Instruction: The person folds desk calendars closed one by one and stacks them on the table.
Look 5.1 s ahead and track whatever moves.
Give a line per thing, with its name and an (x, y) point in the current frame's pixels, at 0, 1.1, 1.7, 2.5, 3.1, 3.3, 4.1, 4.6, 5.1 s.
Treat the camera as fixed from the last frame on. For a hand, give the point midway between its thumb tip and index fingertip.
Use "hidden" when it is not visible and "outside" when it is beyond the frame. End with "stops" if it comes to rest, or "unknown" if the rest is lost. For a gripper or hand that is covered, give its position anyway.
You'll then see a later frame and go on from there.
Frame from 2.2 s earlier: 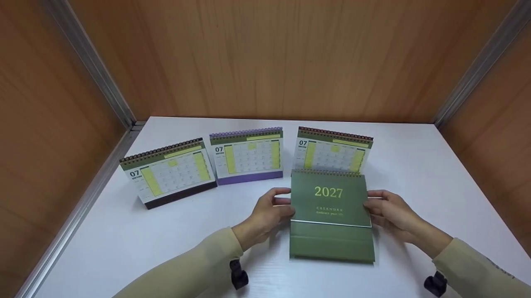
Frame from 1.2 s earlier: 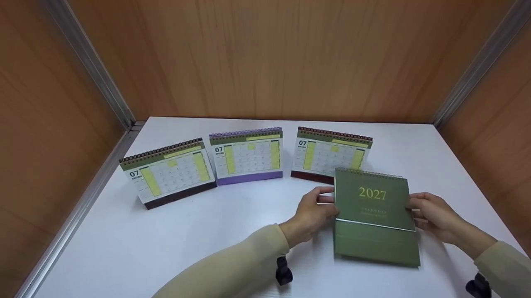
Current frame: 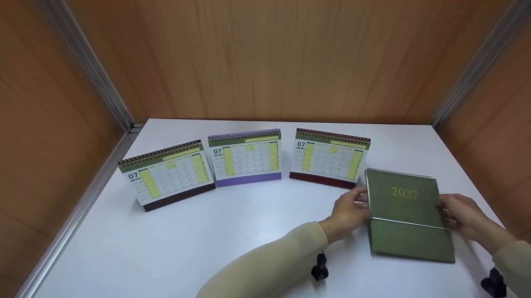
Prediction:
left hand: (368, 202) (374, 199) (376, 199) (378, 200) (355, 200) (343, 192) (292, 157) stops

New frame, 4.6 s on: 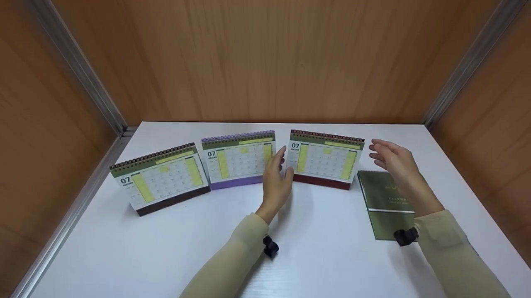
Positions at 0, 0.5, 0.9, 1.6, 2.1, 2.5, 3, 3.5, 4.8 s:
right hand: (372, 142) (369, 147) (363, 151) (358, 150) (357, 145) (357, 137) (359, 128) (362, 124) (368, 126)

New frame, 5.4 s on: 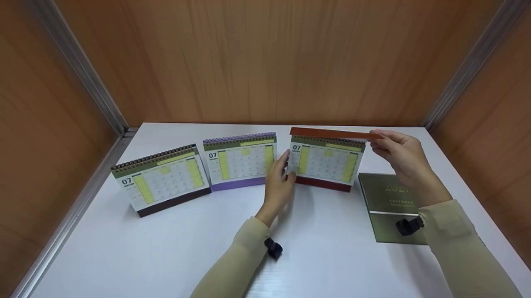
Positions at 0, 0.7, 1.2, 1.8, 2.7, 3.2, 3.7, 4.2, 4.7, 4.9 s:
left hand: (288, 161) (289, 159) (285, 157) (282, 159) (285, 160) (288, 152) (289, 141) stops
right hand: (368, 135) (367, 145) (363, 153) (361, 158) (358, 159) (360, 151) (357, 147) (351, 149) (348, 152) (347, 154)

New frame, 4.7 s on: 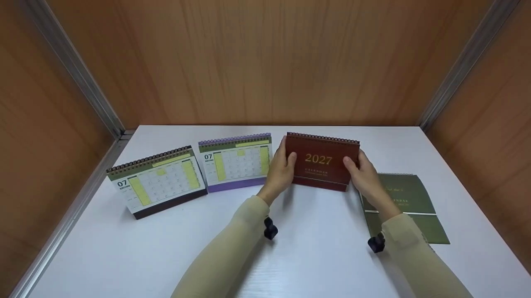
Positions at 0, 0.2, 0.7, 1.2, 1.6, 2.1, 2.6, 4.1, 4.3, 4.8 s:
dark red desk calendar: (320, 161) (320, 161) (321, 161) (324, 163) (325, 165) (319, 167) (310, 172) (295, 193) stops
left hand: (286, 143) (286, 143) (286, 143) (287, 144) (286, 146) (278, 149) (271, 152) (263, 179) (262, 179) (260, 172)
right hand: (343, 152) (342, 154) (342, 156) (345, 157) (347, 159) (342, 159) (336, 163) (319, 179) (317, 178) (319, 173)

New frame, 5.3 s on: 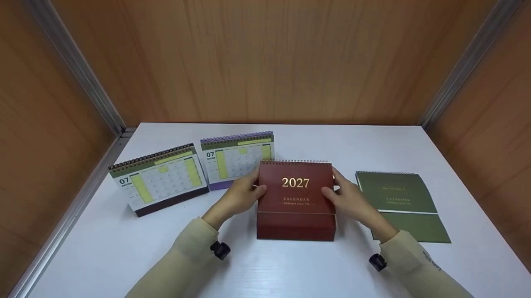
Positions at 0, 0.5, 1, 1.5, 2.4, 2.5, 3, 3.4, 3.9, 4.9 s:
dark red desk calendar: (296, 199) (296, 205) (295, 211) (294, 216) stops
left hand: (261, 173) (261, 179) (261, 187) (262, 193) (262, 198) (261, 199) (261, 201) (258, 191) (271, 180) (278, 197)
right hand: (320, 176) (319, 181) (317, 188) (314, 193) (313, 195) (312, 195) (312, 200) (321, 189) (309, 184) (293, 198)

